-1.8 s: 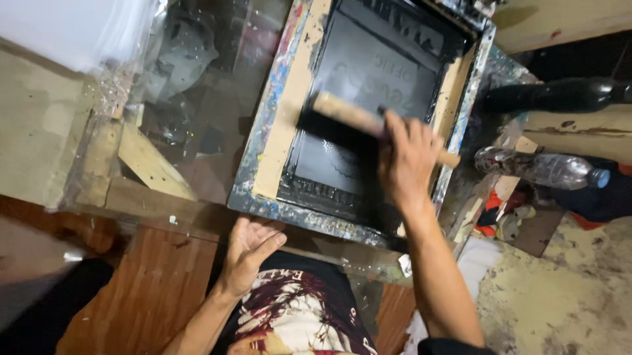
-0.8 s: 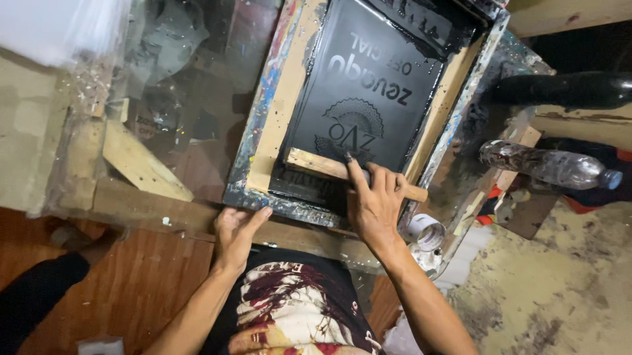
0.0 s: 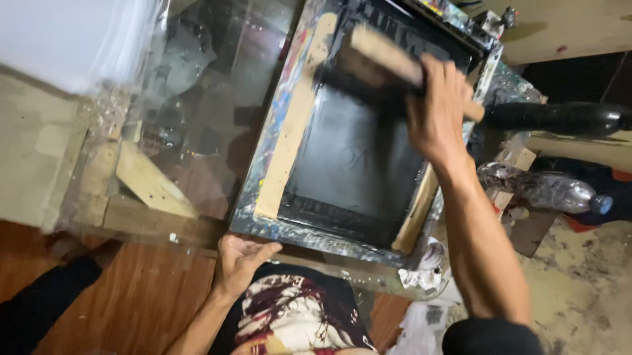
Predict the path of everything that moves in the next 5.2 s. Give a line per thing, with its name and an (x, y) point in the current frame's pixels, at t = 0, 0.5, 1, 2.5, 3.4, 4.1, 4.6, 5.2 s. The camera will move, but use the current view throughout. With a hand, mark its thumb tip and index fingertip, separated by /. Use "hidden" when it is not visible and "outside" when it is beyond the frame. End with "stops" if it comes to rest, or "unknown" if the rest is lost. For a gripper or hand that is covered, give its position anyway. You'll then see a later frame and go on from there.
wooden squeegee: (410, 75) (523, 243) outside outside (385, 244) (345, 246) (324, 228) (332, 230)
screen printing frame: (367, 128) (410, 120) (441, 96) (446, 117) (362, 122) (359, 132) (358, 126) (358, 126)
black ink bottle: (558, 118) (558, 118) (558, 118) (558, 118) (558, 118) (558, 118) (558, 118) (541, 83)
clear plastic bag: hidden (335, 258) (342, 171) (104, 344) hidden hidden hidden hidden
left hand: (280, 244)/(246, 268) (310, 290)/(300, 216) (277, 201)/(267, 194) (254, 328)/(246, 318) (290, 242)/(274, 244) (300, 240)/(308, 236) (285, 224)/(286, 220) (287, 226)/(290, 226)
right hand: (410, 100)/(419, 59) (547, 268)/(584, 276) outside (630, 274)/outside (395, 261)/(391, 244) (349, 259)/(339, 245) (521, 136)/(554, 152) (515, 108)/(577, 75)

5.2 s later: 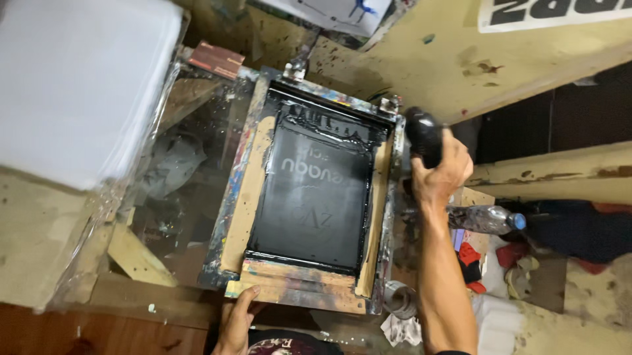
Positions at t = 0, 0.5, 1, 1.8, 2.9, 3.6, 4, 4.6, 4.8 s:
black ink bottle: (425, 138) (371, 127) (389, 121) (408, 122) (384, 113) (408, 147) (416, 156) (476, 168) (471, 168)
left hand: (256, 287)/(259, 288) (258, 287)/(266, 290) (258, 288)/(267, 287) (260, 289)/(246, 312) (259, 289)/(267, 290) (258, 290)/(260, 295) (252, 291)/(252, 280) (245, 287)/(241, 276) (247, 290)/(238, 273)
right hand: (417, 158)/(444, 129) (372, 137)/(358, 111) (388, 122)/(371, 112) (404, 123)/(398, 123) (381, 110)/(365, 103) (403, 145)/(391, 132) (401, 169)/(421, 145) (446, 160)/(484, 177) (436, 182)/(467, 193)

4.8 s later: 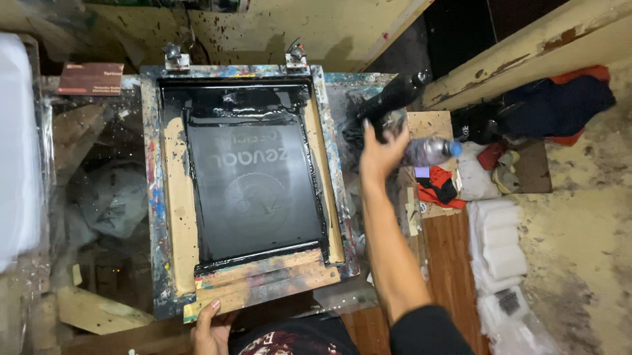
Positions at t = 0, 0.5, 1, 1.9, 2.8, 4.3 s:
clear bottle with blue cap: (427, 152) (399, 137) (317, 122) (236, 90) (226, 94) (318, 114)
left hand: (216, 301)/(206, 286) (218, 301)/(218, 283) (229, 295)/(237, 299) (230, 296)/(243, 293) (226, 298)/(238, 293) (222, 297)/(230, 293)
right hand: (368, 123)/(405, 122) (373, 170)/(413, 151) (341, 149)/(351, 119) (258, 88)/(243, 67) (255, 96)/(239, 68) (336, 141)/(344, 112)

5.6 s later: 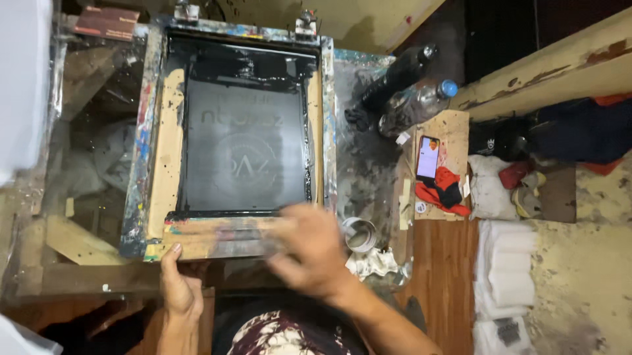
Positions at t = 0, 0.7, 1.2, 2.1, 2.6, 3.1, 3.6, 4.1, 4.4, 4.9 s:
wooden squeegee: (227, 240) (253, 218) (222, 188) (245, 129) (249, 139) (258, 115) (277, 101) (268, 103) (262, 105) (244, 104)
screen printing frame: (239, 138) (243, 127) (230, 123) (226, 71) (223, 69) (222, 62) (225, 66) (229, 67) (232, 67) (224, 67)
left hand: (176, 246)/(183, 235) (145, 255)/(175, 235) (136, 314)/(151, 251) unknown
right hand: (266, 246)/(269, 237) (258, 234)/(263, 210) (245, 221)/(255, 191) (263, 141)/(257, 120) (261, 149)/(257, 132) (267, 121)/(272, 90) (255, 95)/(269, 65) unknown

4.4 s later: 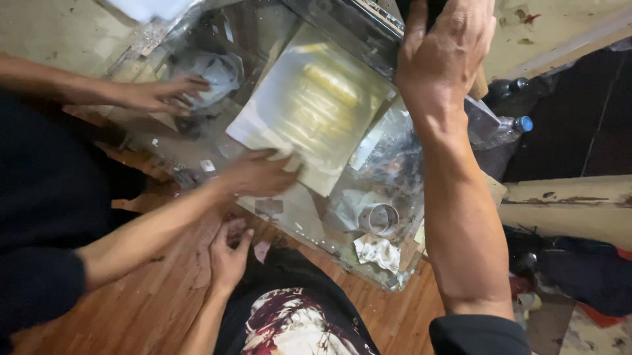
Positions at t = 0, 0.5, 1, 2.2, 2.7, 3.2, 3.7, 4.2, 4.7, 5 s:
wooden squeegee: (420, 10) outside outside outside outside (347, 82) (373, 17) (385, 20) (366, 26) (363, 33)
screen printing frame: (360, 28) (346, 3) outside outside outside (323, 50) (328, 102) (329, 100) (327, 92) (327, 93)
left hand: (249, 231)/(243, 223) (245, 163)/(211, 123) (249, 144)/(230, 101) (248, 144)/(235, 103) (248, 139)/(237, 103) (244, 163)/(234, 145) (243, 177)/(232, 175) (246, 177)/(227, 175) (244, 171)/(232, 165) (244, 171)/(223, 168)
right hand: outside (425, 8)/outside outside outside (421, 5)/outside (356, 100)/(373, 82) (374, 31)/(377, 8) (383, 34)/(388, 9) (367, 41)/(369, 16) (361, 45)/(363, 24)

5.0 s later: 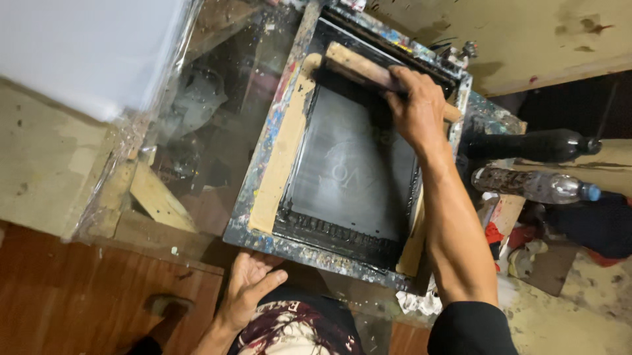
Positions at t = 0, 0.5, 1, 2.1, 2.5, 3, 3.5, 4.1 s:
wooden squeegee: (390, 82) (354, 228) (368, 163) (351, 190) (386, 70) (420, 231) (489, 191) (602, 125)
screen printing frame: (351, 153) (357, 150) (352, 151) (355, 145) (346, 149) (361, 142) (388, 135) (418, 128)
left hand: (280, 274)/(255, 269) (281, 267)/(252, 267) (283, 263)/(254, 262) (277, 250)/(269, 243) (278, 246)/(258, 262) (302, 294)/(292, 250) (268, 226)/(253, 201) (271, 215)/(273, 208)
right hand: (388, 96)/(390, 71) (357, 242)/(357, 221) (369, 168)/(369, 154) (344, 207)/(348, 180) (376, 98)/(388, 55) (439, 247)/(457, 204) unknown

